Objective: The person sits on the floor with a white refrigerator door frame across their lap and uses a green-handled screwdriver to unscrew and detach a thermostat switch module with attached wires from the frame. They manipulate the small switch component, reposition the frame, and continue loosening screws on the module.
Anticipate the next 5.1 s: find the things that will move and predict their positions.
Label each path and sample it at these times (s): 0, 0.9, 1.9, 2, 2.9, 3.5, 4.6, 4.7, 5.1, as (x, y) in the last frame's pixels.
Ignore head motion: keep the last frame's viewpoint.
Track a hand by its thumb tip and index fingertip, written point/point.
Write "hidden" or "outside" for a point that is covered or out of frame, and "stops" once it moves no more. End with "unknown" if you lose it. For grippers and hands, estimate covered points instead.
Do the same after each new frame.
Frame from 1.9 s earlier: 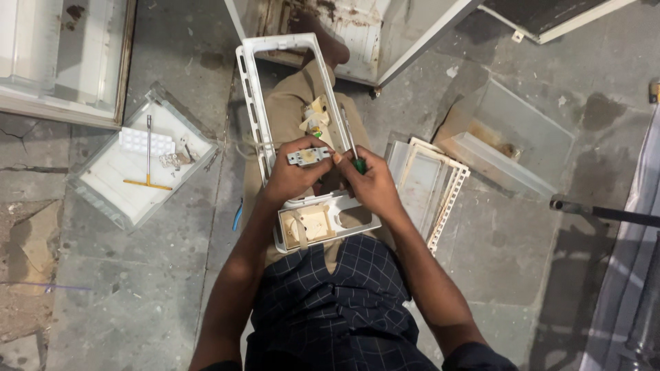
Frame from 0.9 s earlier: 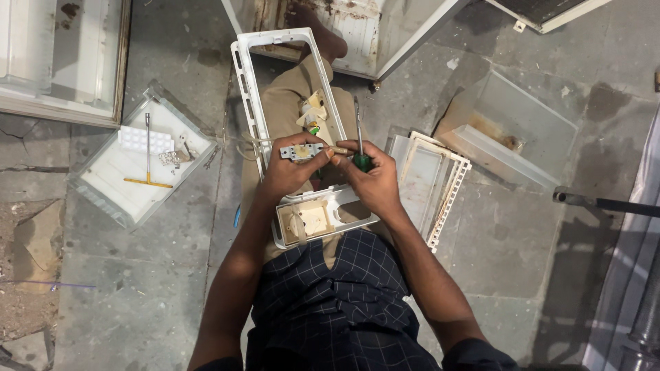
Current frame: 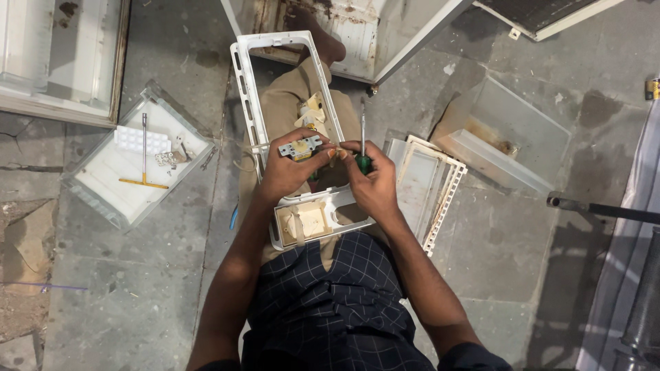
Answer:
left hand: (330, 154)/(327, 143) (325, 145)/(321, 135) (325, 147)/(318, 137) (324, 147)/(316, 139) (333, 163)/(319, 146) (326, 162)/(314, 148) stops
right hand: (343, 153)/(341, 145) (343, 150)/(339, 143) (331, 153)/(339, 153) (337, 153)/(340, 151) (345, 157)/(346, 148) (341, 160)/(338, 152) stops

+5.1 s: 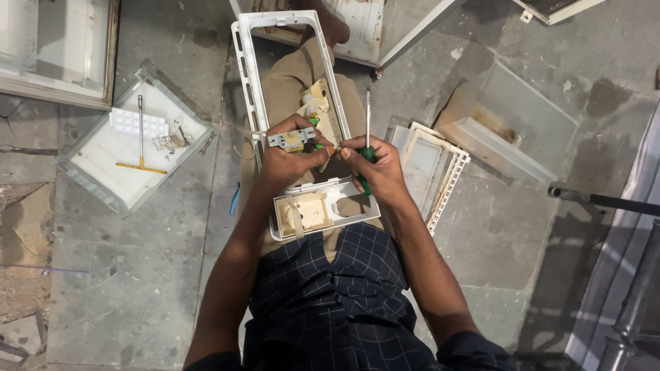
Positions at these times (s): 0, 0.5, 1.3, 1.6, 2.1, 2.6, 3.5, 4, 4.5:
green-handled screwdriver: (367, 147) (365, 146) (364, 149) (363, 151) (363, 152) (365, 150) (379, 145) (377, 140) (389, 138)
thermostat switch module with wires: (292, 138) (290, 137) (290, 136) (291, 138) (290, 136) (289, 137) (303, 125) (322, 145) (309, 132)
left hand: (328, 152)/(317, 139) (329, 150)/(315, 136) (326, 151)/(317, 135) (327, 153)/(317, 140) (326, 150)/(314, 136) (325, 152)/(315, 137) (319, 112)/(308, 109) (350, 160)/(346, 146) (332, 133)/(338, 122)
right hand: (346, 151)/(341, 147) (340, 150)/(338, 144) (336, 155)/(338, 145) (337, 156)/(337, 148) (337, 155)/(335, 138) (339, 151)/(338, 140) (355, 140)/(352, 135) (359, 134)/(350, 132) (392, 131)/(375, 110)

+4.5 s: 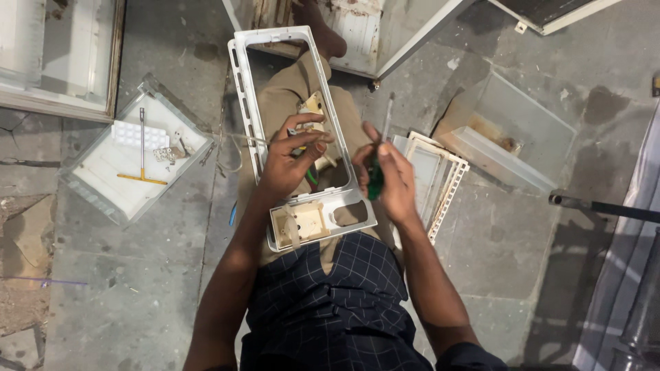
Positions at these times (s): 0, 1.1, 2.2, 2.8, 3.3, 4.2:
green-handled screwdriver: (381, 153) (379, 179) (380, 188) (381, 195) (383, 191) (388, 182)
thermostat switch module with wires: (301, 147) (316, 160) (326, 171) (331, 179) (327, 172) (326, 171)
left hand: (324, 148)/(330, 138) (339, 165)/(348, 157) (342, 183)/(349, 174) (347, 192)/(351, 185) (343, 179)/(346, 177) (335, 160)/(335, 174)
right hand: (383, 146)/(366, 125) (396, 199)/(384, 178) (404, 215)/(382, 191) (400, 219)/(388, 197) (395, 211)/(384, 193) (395, 199)/(387, 180)

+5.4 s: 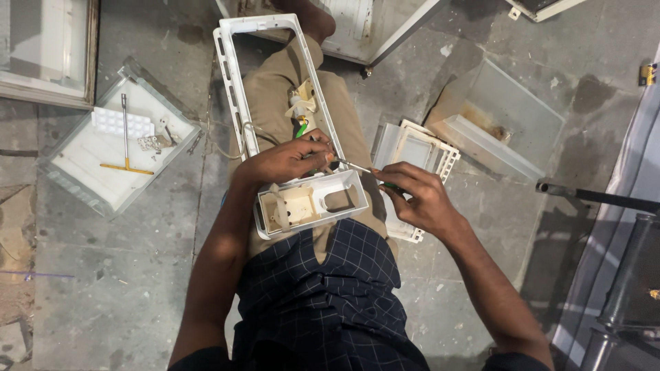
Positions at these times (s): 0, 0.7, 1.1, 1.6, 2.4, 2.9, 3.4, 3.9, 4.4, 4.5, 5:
green-handled screwdriver: (373, 173) (376, 180) (379, 181) (362, 155) (360, 156) (358, 155) (357, 156) (332, 150) (329, 143) (327, 142) (316, 132)
thermostat switch module with wires: (319, 157) (314, 162) (319, 159) (312, 141) (310, 139) (309, 138) (295, 127) (291, 121) (300, 116) stops
white plastic refrigerator door frame: (306, 181) (306, 181) (306, 181) (306, 181) (306, 181) (306, 181) (306, 181) (297, 179) (296, 172) stops
left hand: (328, 159)/(332, 166) (329, 167)/(330, 174) (329, 167)/(327, 175) (324, 136)/(329, 146) (321, 135)/(331, 137) (321, 135)/(331, 128) (305, 141)/(319, 132) (307, 125)/(312, 116) (324, 133)/(309, 110) (322, 134)/(308, 111) (317, 121)/(313, 107)
right hand: (385, 190)/(376, 177) (390, 196)/(374, 178) (383, 196)/(372, 178) (383, 178)/(365, 155) (369, 176)/(366, 156) (366, 177)/(362, 153) (373, 165)/(357, 159) (341, 179)/(336, 147) (338, 172)/(333, 137) (336, 177)/(332, 139) (328, 177)/(325, 137)

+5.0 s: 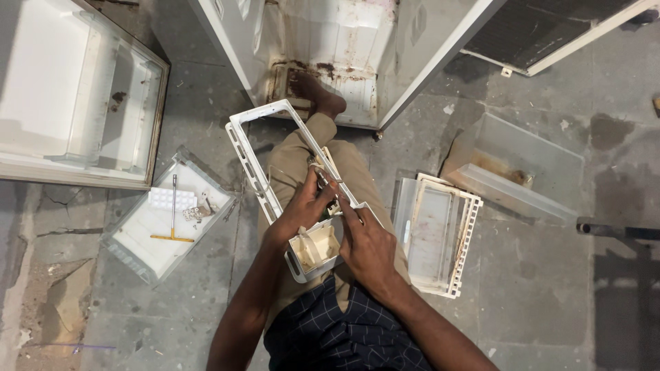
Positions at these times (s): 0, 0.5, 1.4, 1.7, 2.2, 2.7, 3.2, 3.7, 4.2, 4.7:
green-handled screwdriver: (335, 192) (346, 207) (349, 202) (339, 193) (345, 203) (329, 196) (349, 199) (352, 198) (395, 155) (369, 211)
thermostat switch module with wires: (320, 177) (317, 181) (318, 181) (321, 184) (318, 182) (313, 185) (314, 181) (320, 185) (322, 190) (316, 190)
white plastic refrigerator door frame: (317, 225) (317, 226) (315, 227) (319, 227) (315, 226) (311, 228) (312, 228) (319, 229) (325, 234) (329, 237)
left hand: (335, 183)/(332, 172) (328, 178)/(335, 180) (320, 187)/(322, 184) (320, 186)/(323, 184) (316, 183)/(320, 175) (313, 183)/(317, 184) (315, 176)/(320, 182) (323, 186)/(326, 187) (330, 195)/(330, 203) (316, 185)/(323, 182)
right hand: (349, 230)/(342, 195) (346, 236)/(341, 199) (356, 202)/(344, 206) (357, 235)/(339, 190) (350, 206)/(340, 189) (356, 234)/(331, 190) (356, 194)/(339, 185) (355, 203)/(347, 190) (399, 162)/(392, 144) (376, 217)/(362, 203)

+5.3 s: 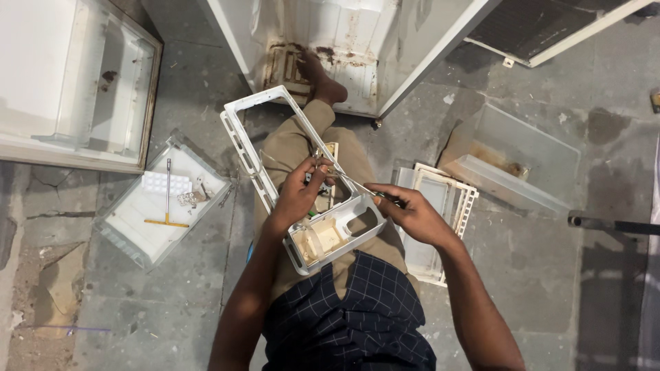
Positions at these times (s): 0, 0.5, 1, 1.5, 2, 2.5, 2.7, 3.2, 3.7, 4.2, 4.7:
green-handled screwdriver: (373, 192) (383, 177) (361, 160) (363, 165) (373, 162) (365, 164) stops
thermostat switch module with wires: (319, 168) (314, 183) (317, 174) (317, 176) (320, 175) (317, 181) (316, 183) stops
left hand: (324, 169)/(331, 164) (327, 175)/(331, 165) (328, 174)/(331, 164) (320, 162)/(333, 169) (324, 168)/(335, 162) (334, 180)/(338, 176) (331, 179)/(336, 174) stops
right hand: (377, 203)/(366, 188) (370, 190)/(378, 179) (334, 168)/(355, 161) (345, 169)/(359, 162) (358, 176)/(367, 161) (338, 169)/(359, 165) (338, 170)/(357, 165) (338, 175)/(357, 167) stops

